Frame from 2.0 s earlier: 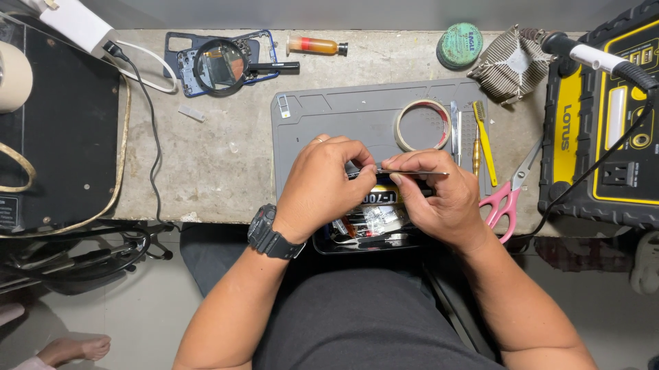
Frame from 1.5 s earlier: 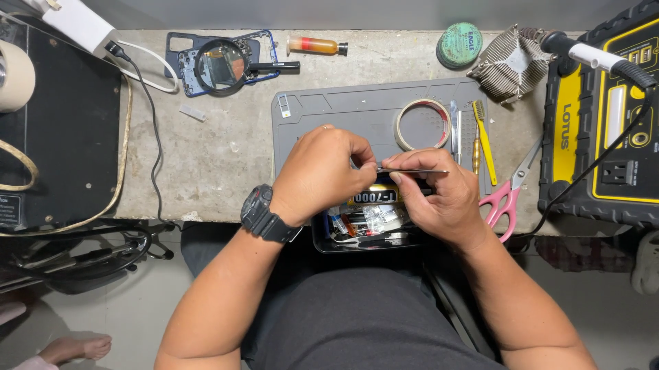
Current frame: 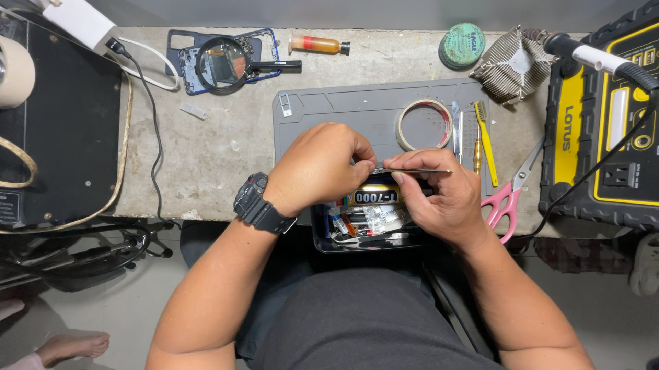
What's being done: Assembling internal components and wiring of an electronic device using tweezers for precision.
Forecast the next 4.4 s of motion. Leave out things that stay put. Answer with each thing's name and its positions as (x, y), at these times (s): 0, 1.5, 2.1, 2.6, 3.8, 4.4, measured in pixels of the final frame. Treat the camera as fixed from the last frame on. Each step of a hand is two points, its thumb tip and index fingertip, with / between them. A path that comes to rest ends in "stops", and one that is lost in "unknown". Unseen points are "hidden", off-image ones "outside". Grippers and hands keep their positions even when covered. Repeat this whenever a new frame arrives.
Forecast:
left hand: (366, 167)/(369, 172) (364, 157)/(367, 167) (362, 158)/(368, 167) (363, 158)/(369, 165) (365, 160)/(371, 166) (341, 175)/(349, 158)

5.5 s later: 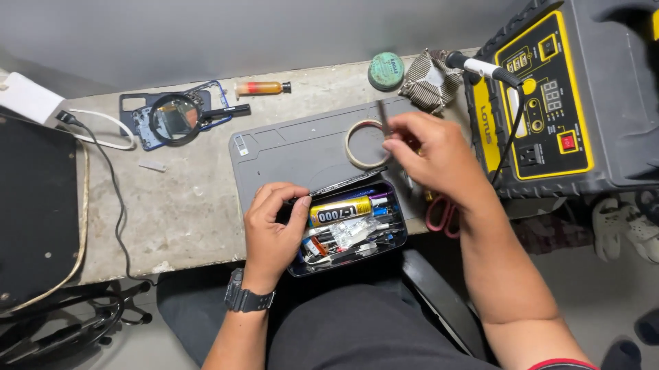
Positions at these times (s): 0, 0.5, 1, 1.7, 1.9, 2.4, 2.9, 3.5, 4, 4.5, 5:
thin metal tweezers: (384, 123) (319, 128) stops
long metal tweezers: hidden hidden hidden hidden (406, 135) (349, 156) (318, 167) (329, 172) (321, 180) (316, 151) (333, 120)
left hand: (305, 197)/(307, 193) (306, 198)/(307, 194) (306, 200)/(308, 196) (308, 197)/(311, 193) (309, 197)/(312, 193) (309, 191)/(310, 188) (307, 190)/(307, 188) (303, 192)/(305, 188) (300, 194)/(303, 191) (303, 195)/(307, 190) (299, 196)/(288, 198)
right hand: (390, 139)/(386, 126) (339, 129)/(335, 126) (392, 143)/(390, 136) (419, 159)/(420, 152) (425, 149)/(418, 133) (377, 148)/(374, 140) (351, 155)/(344, 151) (352, 173)/(355, 151) (341, 189)/(329, 179) (338, 171)/(325, 162) (314, 152)/(312, 134)

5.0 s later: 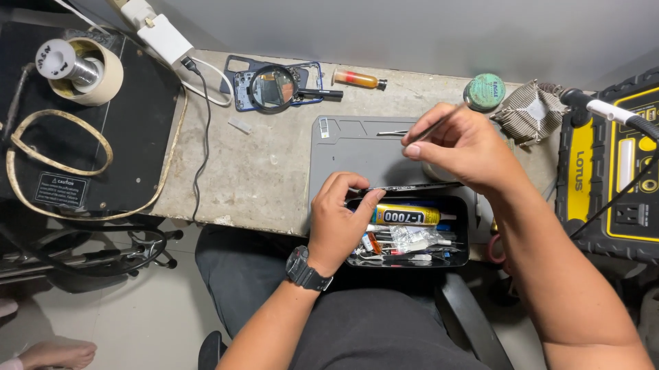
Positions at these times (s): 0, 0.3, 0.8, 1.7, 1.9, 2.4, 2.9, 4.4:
long metal tweezers: (433, 125) (395, 135) (375, 138) (409, 137) (419, 149) (416, 159) (410, 158) (416, 160)
left hand: (378, 190)/(366, 188) (377, 190)/(359, 191) (367, 192)/(363, 193) (368, 197)/(362, 195) (368, 194)/(363, 195) (355, 182)/(363, 195) (318, 172)/(323, 168) (325, 174)/(330, 172)
right hand: (406, 151)/(409, 133) (379, 156)/(378, 146) (362, 160)/(356, 149) (393, 155)/(390, 146) (406, 164)/(402, 155) (404, 171)/(401, 163) (397, 171)/(394, 162) (402, 173)/(404, 165)

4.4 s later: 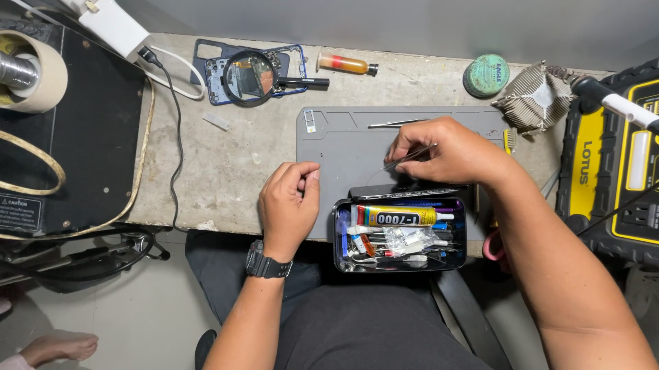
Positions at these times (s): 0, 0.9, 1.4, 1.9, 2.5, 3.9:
long metal tweezers: (411, 155) (410, 152) (412, 149) (415, 146) (420, 169) (424, 175)
left hand: (312, 173)/(318, 171) (312, 173)/(317, 170) (312, 174)/(317, 171) (302, 166)/(308, 157) (347, 174)/(367, 180) (357, 187)/(369, 184)
right hand: (396, 170)/(398, 162) (396, 166)/(394, 158) (397, 164)/(393, 154) (391, 164)/(391, 151) (392, 187)/(398, 176) (398, 193)/(405, 180)

